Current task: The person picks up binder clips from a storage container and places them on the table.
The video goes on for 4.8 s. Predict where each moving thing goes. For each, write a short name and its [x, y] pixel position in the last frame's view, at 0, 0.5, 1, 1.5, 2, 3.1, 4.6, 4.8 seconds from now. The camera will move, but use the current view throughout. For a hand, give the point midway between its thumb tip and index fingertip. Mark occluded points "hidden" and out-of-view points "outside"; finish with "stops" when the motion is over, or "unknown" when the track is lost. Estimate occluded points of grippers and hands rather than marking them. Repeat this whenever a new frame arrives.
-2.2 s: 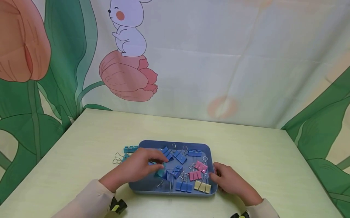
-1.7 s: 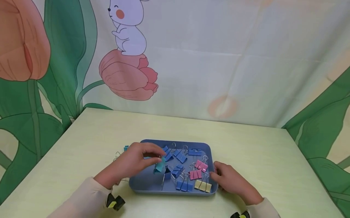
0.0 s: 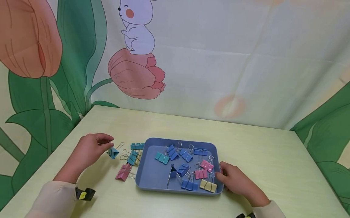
teal binder clip: [113, 153] [113, 158] [119, 157] [125, 156] stops
left hand: [117, 139] [116, 146] [121, 144] [125, 143] [125, 145] [135, 135] [163, 141] [165, 142]

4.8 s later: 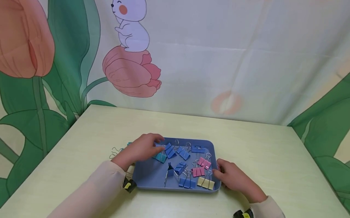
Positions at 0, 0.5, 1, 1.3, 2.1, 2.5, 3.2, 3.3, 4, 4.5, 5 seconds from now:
teal binder clip: [160, 157] [160, 157] [160, 157] [161, 158] [160, 152] [160, 149] [145, 142] [141, 140] [123, 135] [116, 138] [120, 142]
left hand: [162, 141] [164, 140] [164, 142] [164, 143] [161, 139] [161, 136] [145, 132] [141, 131] [122, 127] [117, 128] [120, 131]

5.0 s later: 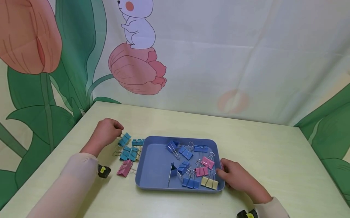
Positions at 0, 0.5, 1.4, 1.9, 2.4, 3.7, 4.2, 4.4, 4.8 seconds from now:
teal binder clip: [125, 139] [128, 138] [131, 140] stops
left hand: [125, 128] [128, 127] [129, 131] [135, 129] [144, 135] [172, 165] [172, 165] [171, 164] [168, 162]

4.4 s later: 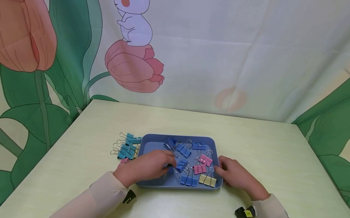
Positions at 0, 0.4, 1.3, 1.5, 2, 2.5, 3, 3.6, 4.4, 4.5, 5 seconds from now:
blue binder clip: [171, 169] [168, 167] [155, 157] [147, 152] [126, 145] [111, 153] [105, 163] [106, 163] stops
left hand: [169, 162] [166, 160] [151, 151] [144, 146] [124, 139] [110, 145] [107, 152] [109, 152] [110, 148] [111, 146] [120, 143]

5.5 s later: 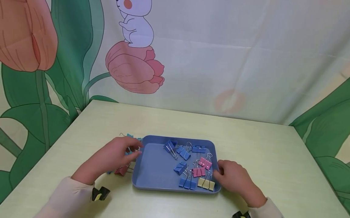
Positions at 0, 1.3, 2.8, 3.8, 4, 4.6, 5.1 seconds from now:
blue binder clip: [180, 168] [180, 168] [181, 168] [160, 162] [149, 157] [123, 151] [120, 155]
left hand: [142, 147] [179, 159] [182, 159] [162, 151] [151, 147] [127, 140] [123, 144]

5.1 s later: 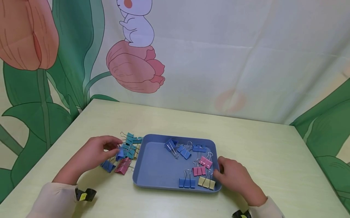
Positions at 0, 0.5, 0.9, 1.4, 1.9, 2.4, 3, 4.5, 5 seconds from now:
blue binder clip: [121, 154] [120, 158] [118, 161] hidden hidden hidden [115, 162] stops
left hand: [123, 143] [123, 147] [125, 148] [128, 147] [143, 149] [156, 150] [169, 153] [187, 163] [186, 162]

